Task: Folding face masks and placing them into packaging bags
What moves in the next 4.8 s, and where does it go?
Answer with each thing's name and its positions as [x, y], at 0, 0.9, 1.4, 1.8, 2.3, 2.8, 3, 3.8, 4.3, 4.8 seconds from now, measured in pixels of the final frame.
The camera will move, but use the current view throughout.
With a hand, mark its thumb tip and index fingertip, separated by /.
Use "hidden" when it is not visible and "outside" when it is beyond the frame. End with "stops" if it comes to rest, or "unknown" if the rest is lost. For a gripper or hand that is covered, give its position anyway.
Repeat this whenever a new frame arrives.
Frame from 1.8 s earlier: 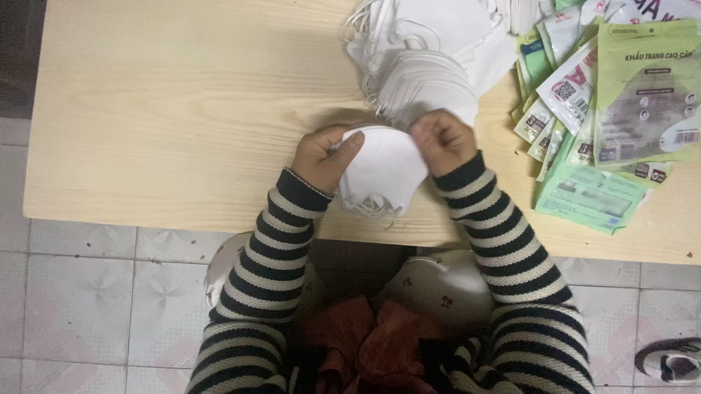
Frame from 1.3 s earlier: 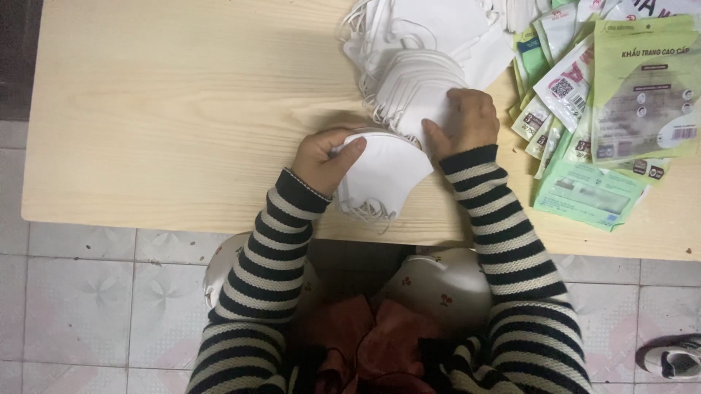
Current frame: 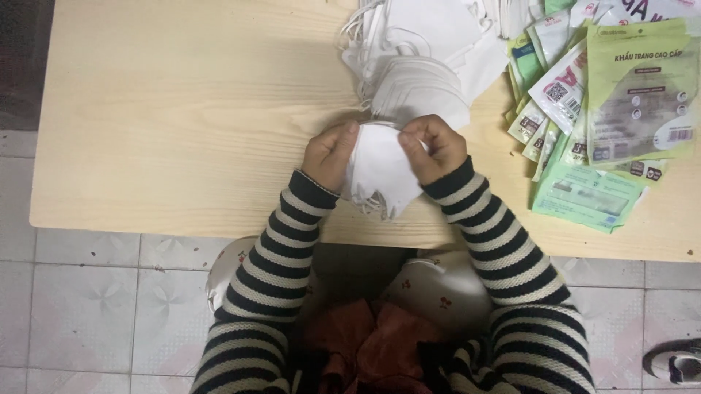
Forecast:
stack of white folded masks: [382, 166] [395, 164] [390, 161] [386, 161] [387, 160] [391, 153] [382, 140] [373, 144] stops
bundle of white folded masks: hidden hidden hidden hidden [429, 112] [489, 131] [410, 154] [351, 124] [329, 122] [310, 113]
left hand: [353, 122]/[368, 139] [364, 135]/[366, 124] [365, 134]/[364, 126] [360, 132]/[361, 124] [362, 133]/[362, 123] [374, 127]/[376, 113] [374, 118]/[372, 88] [317, 103]/[323, 95] [295, 106]/[303, 92] [286, 110]/[293, 92]
right hand: [404, 132]/[406, 128] [472, 113]/[449, 122] [436, 118]/[432, 127] [421, 119]/[439, 97] [433, 109]/[446, 113] [527, 109]/[536, 103] [435, 119]/[440, 116] [388, 144]/[400, 114] [391, 139]/[405, 116] [411, 119]/[407, 131]

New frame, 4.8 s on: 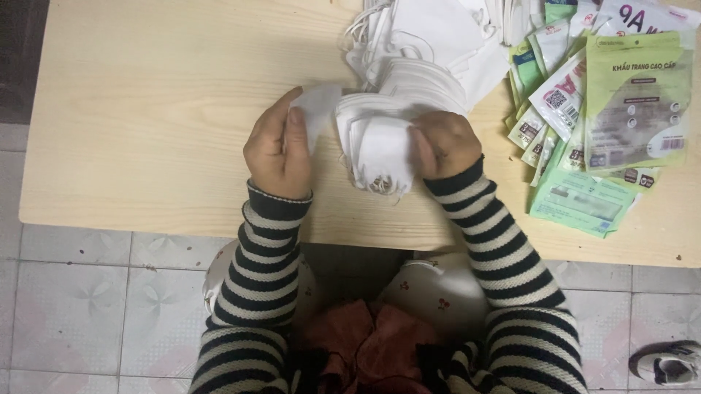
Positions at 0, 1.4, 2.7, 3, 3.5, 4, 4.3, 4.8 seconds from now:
bundle of white folded masks: [317, 115] [328, 126] [330, 129] [329, 130] [337, 137] [373, 168] [373, 170] [369, 173]
single white face mask: hidden hidden [386, 152] [392, 149] [397, 154] [376, 169] hidden hidden
left hand: [292, 111]/[300, 93] [297, 114]/[304, 93] [303, 110]/[310, 91] [300, 111]/[309, 92] [318, 115]/[328, 98] [340, 121]/[360, 124] [346, 127]/[364, 127] [353, 136]/[368, 140]
right hand: [415, 123]/[410, 135] [385, 147]/[398, 112] [392, 137]/[411, 127] [417, 125]/[429, 127] [433, 122]/[442, 125] [410, 136]/[417, 135] [392, 141]/[403, 128] [381, 155]/[388, 154]

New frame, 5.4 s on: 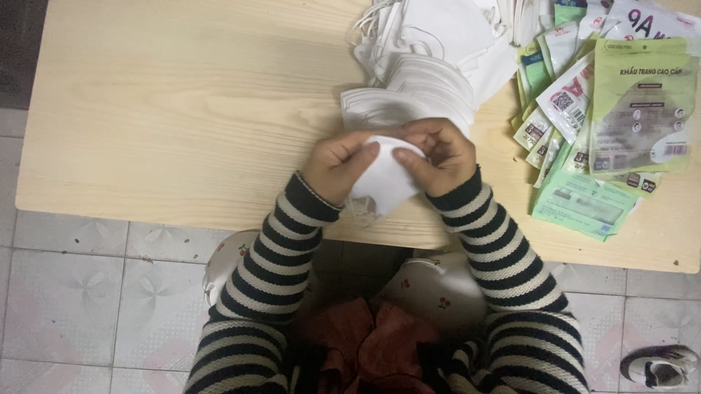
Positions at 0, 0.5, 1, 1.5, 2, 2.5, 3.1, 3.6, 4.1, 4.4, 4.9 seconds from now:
bundle of white folded masks: [382, 175] [334, 124] [338, 126] [342, 126] [332, 121] [377, 164] [383, 168] [381, 163] [383, 165] [385, 168] [361, 137]
single white face mask: hidden hidden hidden hidden [409, 149] [384, 172] [385, 169] [384, 166] [393, 174] [386, 171] hidden
left hand: [381, 146]/[389, 144] [302, 100]/[307, 82] [305, 100]/[310, 83] [310, 103]/[314, 83] [305, 104]/[310, 86] [361, 124]/[373, 115] [375, 134]/[381, 119] [368, 126]/[379, 122] [357, 124]/[367, 121] [379, 140]/[381, 124] [328, 119]/[342, 115]
right hand: [393, 155]/[404, 131] [405, 145]/[420, 112] [420, 129]/[433, 129] [403, 143]/[420, 115] [418, 142]/[441, 112] [389, 159]/[391, 156] [401, 144]/[394, 161] [411, 136]/[408, 155] [418, 146]/[414, 155] [407, 137]/[405, 148] [416, 144]/[420, 109]

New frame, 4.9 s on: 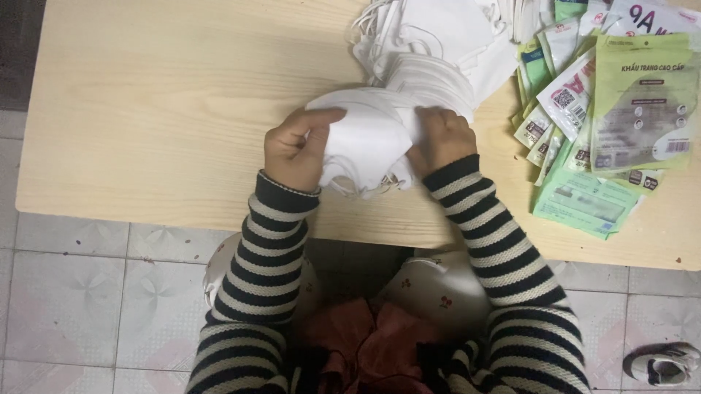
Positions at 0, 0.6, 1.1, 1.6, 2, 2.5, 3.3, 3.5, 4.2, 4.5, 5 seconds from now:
bundle of white folded masks: [359, 137] [359, 133] [332, 117] [379, 171] [357, 141] [350, 136] [340, 130] [336, 125] [376, 168] [332, 122] [327, 119]
single white face mask: hidden hidden [406, 144] [384, 179] hidden hidden hidden hidden hidden hidden hidden
single white face mask: hidden hidden hidden hidden hidden hidden [404, 133] [419, 126] [384, 173] hidden hidden
left hand: [326, 119]/[340, 115] [331, 119]/[339, 106] [314, 114]/[331, 100] [378, 147]/[385, 138] [348, 122]/[356, 115] [330, 113]/[340, 109] [323, 111]/[330, 106] [326, 109]/[332, 102] [364, 128]/[374, 138] [305, 99]/[316, 96] [296, 102]/[304, 90]
right hand: [415, 143]/[419, 108] [409, 143]/[427, 115] [422, 138]/[441, 127] [379, 178]/[392, 153] [399, 153]/[412, 114] [402, 152]/[415, 108] [435, 126]/[441, 121] [450, 121]/[457, 113] [401, 156]/[405, 143] [403, 147]/[418, 114] [419, 143]/[428, 106]

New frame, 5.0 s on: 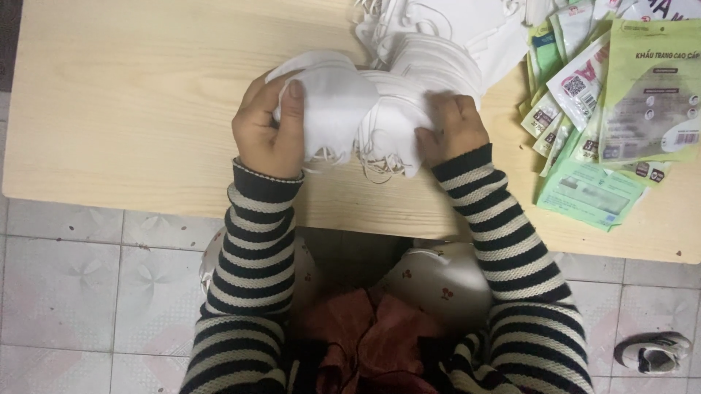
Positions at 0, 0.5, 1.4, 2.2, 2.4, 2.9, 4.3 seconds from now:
bundle of white folded masks: [329, 106] [332, 107] [329, 113] [363, 137] [356, 128] [374, 144] [384, 140]
single white face mask: hidden hidden [410, 135] [392, 133] [427, 128] [380, 146] hidden
left hand: [296, 87]/[304, 74] [300, 89]/[308, 77] [308, 88]/[319, 83] [342, 100]/[357, 100] [334, 96]/[350, 96] [361, 117]/[363, 103] [341, 101]/[355, 92]
right hand: [423, 132]/[433, 93] [421, 123]/[427, 111] [444, 119]/[456, 102] [441, 110]/[448, 108] [480, 105]/[486, 100] [417, 121]/[419, 114] [401, 167]/[395, 123]

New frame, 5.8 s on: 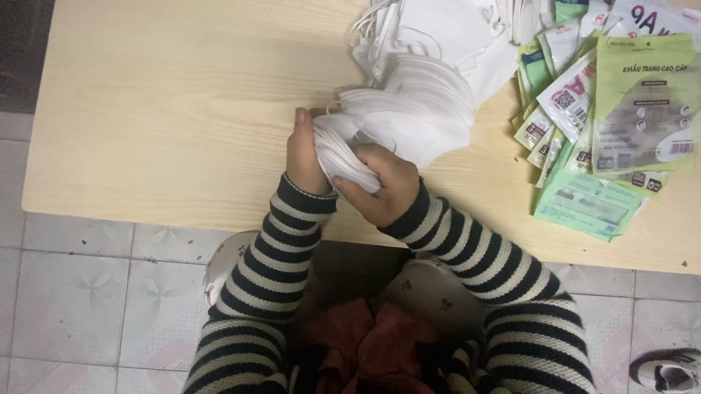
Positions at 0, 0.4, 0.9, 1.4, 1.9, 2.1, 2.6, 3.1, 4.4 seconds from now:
bundle of white folded masks: [345, 153] [333, 173] [336, 175] [345, 177] [348, 176] stops
left hand: [306, 100]/[321, 95] [302, 90]/[341, 126] [308, 94]/[329, 135] [320, 104]/[336, 101] [312, 101]/[327, 98] [323, 102]/[340, 96] [321, 107]/[349, 101] [328, 104]/[350, 98] [326, 105]/[350, 106]
right hand: [338, 177]/[342, 157] [350, 196]/[344, 164] [354, 190]/[347, 166] [351, 191]/[350, 166] [373, 170]/[371, 137] [371, 173]/[359, 161] [363, 181]/[357, 159] [357, 188]/[355, 158] [371, 177]/[360, 150]

